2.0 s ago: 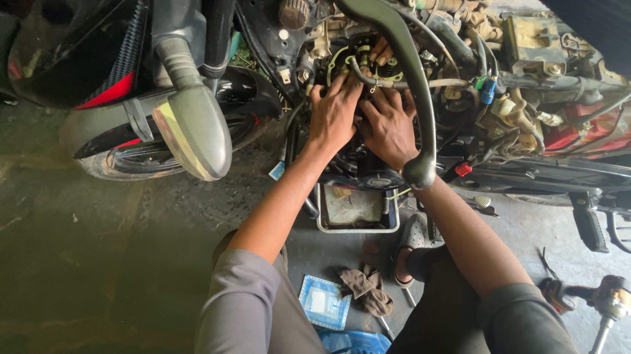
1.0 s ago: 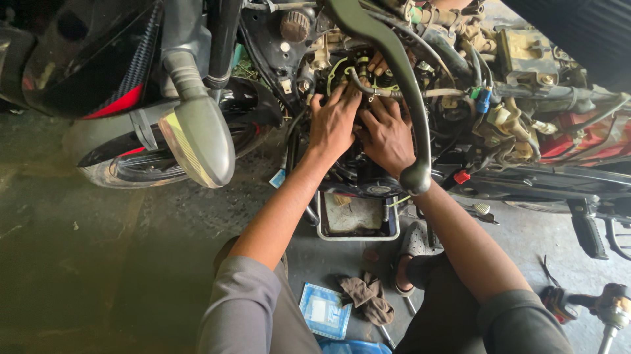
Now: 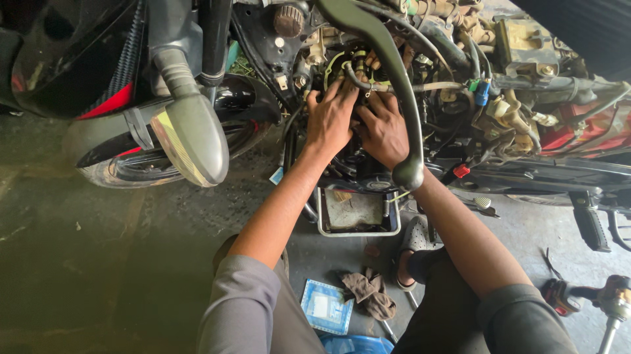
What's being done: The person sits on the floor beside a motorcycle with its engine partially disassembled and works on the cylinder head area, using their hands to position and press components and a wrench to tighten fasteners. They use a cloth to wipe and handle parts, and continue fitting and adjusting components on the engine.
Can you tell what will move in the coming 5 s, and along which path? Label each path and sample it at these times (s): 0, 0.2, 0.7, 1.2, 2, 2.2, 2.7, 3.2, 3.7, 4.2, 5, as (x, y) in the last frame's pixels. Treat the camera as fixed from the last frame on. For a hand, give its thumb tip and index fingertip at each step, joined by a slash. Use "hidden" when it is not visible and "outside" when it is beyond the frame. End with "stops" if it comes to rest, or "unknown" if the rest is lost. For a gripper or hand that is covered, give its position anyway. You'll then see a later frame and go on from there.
left hand: (346, 122)/(358, 76) (346, 122)/(357, 74) (348, 121)/(359, 75) (347, 121)/(358, 74) (345, 120)/(356, 77) (346, 121)/(356, 79) (347, 122)/(356, 74) (347, 122)/(355, 77) (345, 121)/(356, 75) (344, 121)/(356, 75) (341, 122)/(346, 77)

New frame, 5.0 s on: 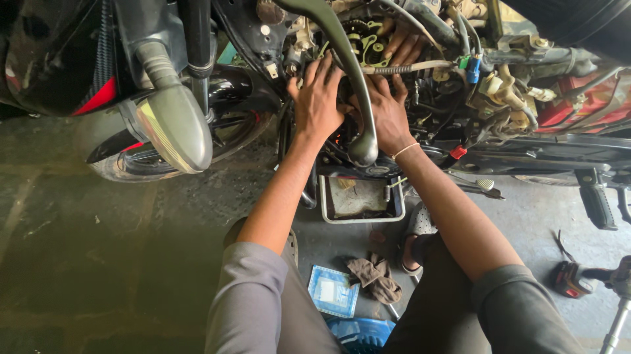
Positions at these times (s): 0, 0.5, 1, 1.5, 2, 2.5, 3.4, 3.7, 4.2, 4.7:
left hand: (339, 108)/(341, 62) (342, 107)/(343, 57) (347, 108)/(344, 55) (348, 108)/(347, 64) (342, 105)/(337, 56) (338, 104)/(346, 60) (340, 103)/(346, 59) (340, 101)/(345, 58) (333, 92)/(339, 57) (339, 96)/(343, 55)
right hand: (351, 114)/(352, 103) (350, 111)/(352, 100) (362, 116)/(364, 89) (359, 119)/(358, 88) (353, 113)/(351, 81) stops

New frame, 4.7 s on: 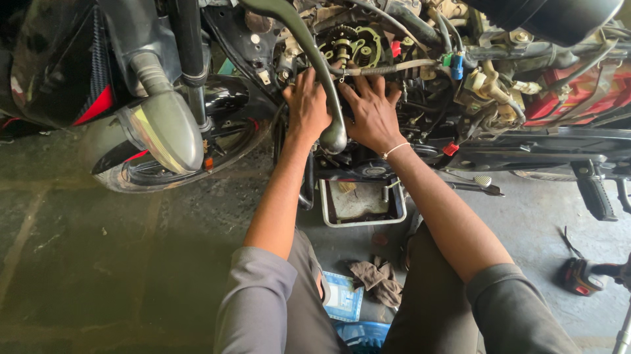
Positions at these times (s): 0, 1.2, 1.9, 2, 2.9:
right hand: (345, 120)/(341, 84) (351, 106)/(343, 83) (348, 108)/(343, 82) stops

